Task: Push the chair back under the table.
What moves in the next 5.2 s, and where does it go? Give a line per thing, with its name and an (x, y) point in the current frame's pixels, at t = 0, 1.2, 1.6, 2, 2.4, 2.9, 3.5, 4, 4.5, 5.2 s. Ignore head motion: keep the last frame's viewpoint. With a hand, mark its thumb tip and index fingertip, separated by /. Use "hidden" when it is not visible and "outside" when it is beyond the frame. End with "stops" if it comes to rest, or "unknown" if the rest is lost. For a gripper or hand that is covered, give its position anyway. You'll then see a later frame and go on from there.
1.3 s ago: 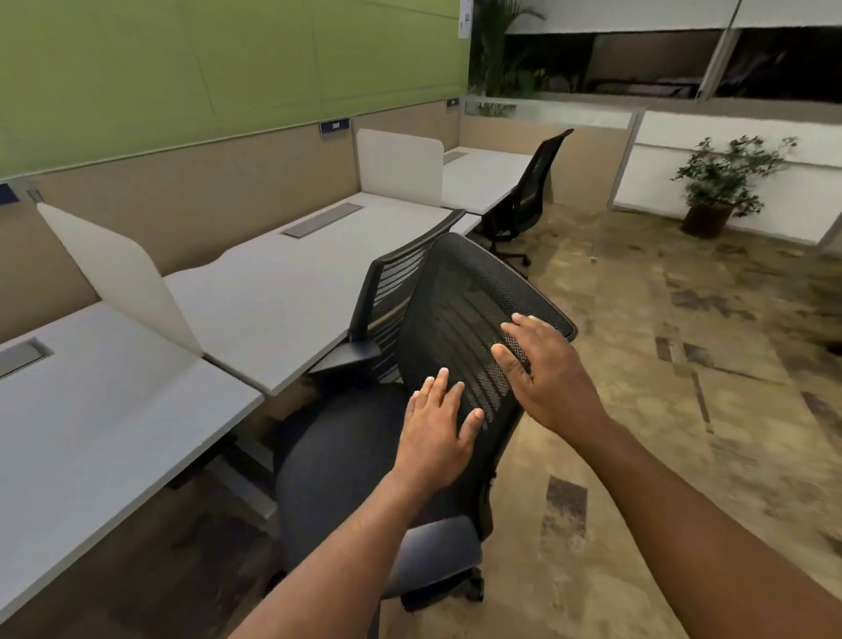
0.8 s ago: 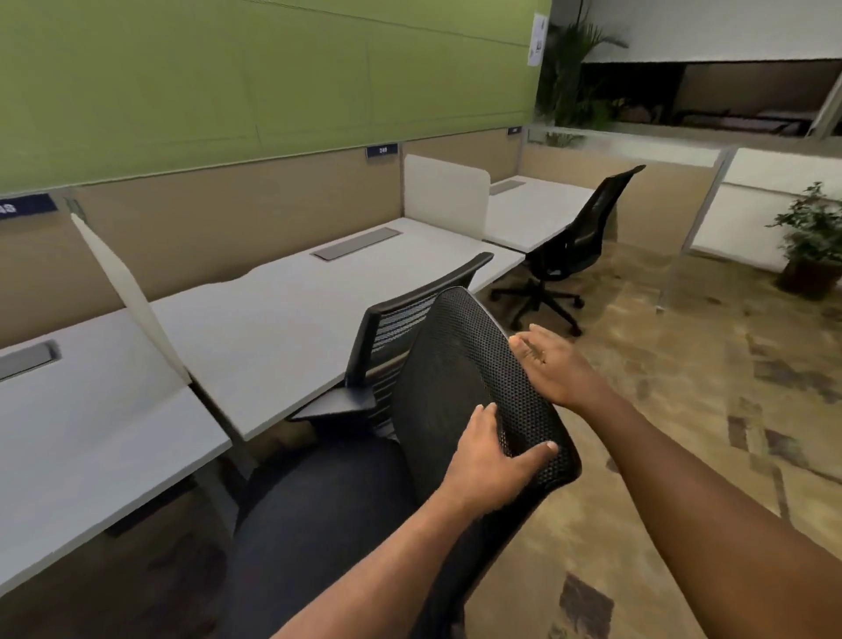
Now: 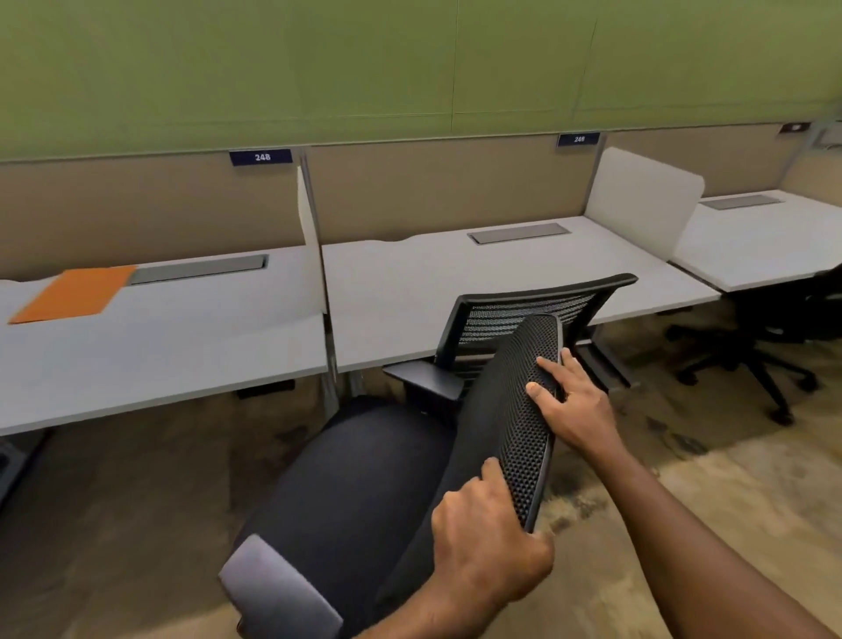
black mesh-back office chair: (454, 474) outside outside outside outside outside outside outside outside outside
left hand: (540, 526)/(502, 477) outside unknown
right hand: (528, 386)/(536, 360) outside outside outside outside/(66, 570) outside outside outside outside outside

